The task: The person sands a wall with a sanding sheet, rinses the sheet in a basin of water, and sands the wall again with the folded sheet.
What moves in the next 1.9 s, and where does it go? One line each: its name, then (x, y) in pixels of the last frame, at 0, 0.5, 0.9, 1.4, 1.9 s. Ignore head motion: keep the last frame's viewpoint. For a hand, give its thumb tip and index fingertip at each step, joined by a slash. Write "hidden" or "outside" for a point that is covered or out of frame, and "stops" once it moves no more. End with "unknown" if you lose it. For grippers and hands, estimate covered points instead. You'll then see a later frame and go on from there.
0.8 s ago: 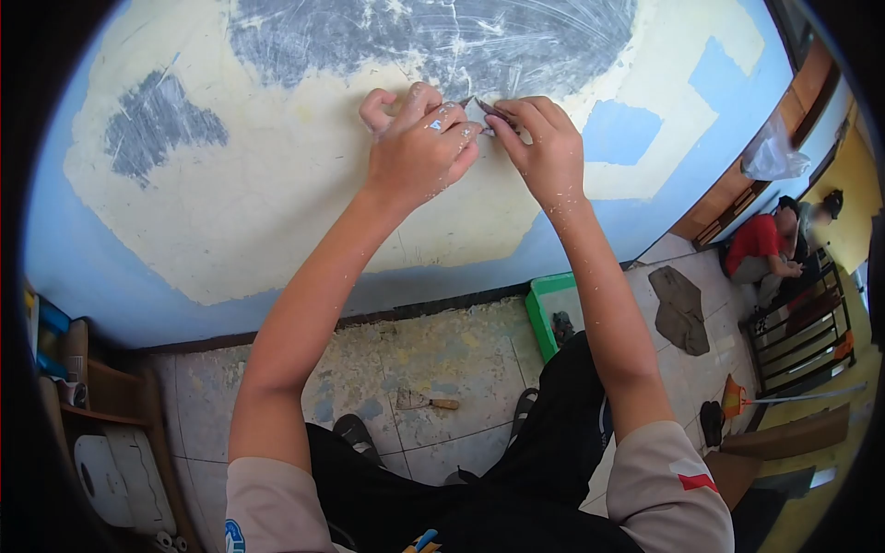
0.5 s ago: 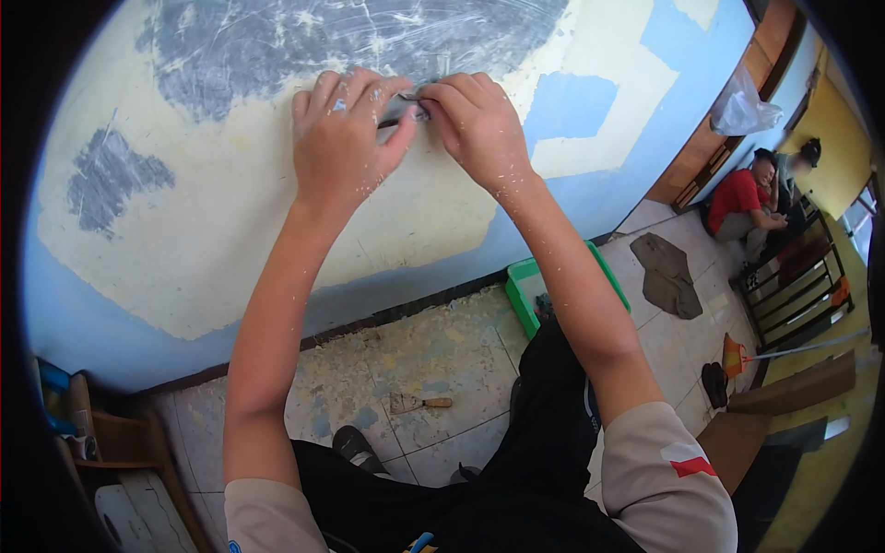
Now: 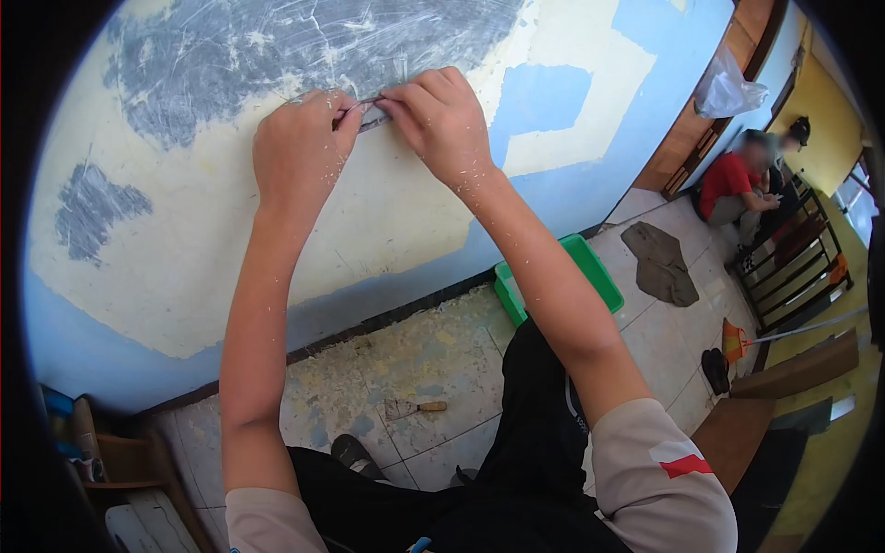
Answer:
gray sanding sheet: (371, 113) (372, 108) (371, 128) (375, 110) (377, 92)
left hand: (352, 109)/(341, 110) (353, 99)/(340, 103) (359, 118)/(343, 122) (358, 99)/(345, 105) (363, 84)/(347, 89)
right hand: (384, 105)/(388, 96) (384, 97)/(396, 95) (383, 116)/(397, 115) (387, 105)/(399, 102) (385, 90)/(396, 86)

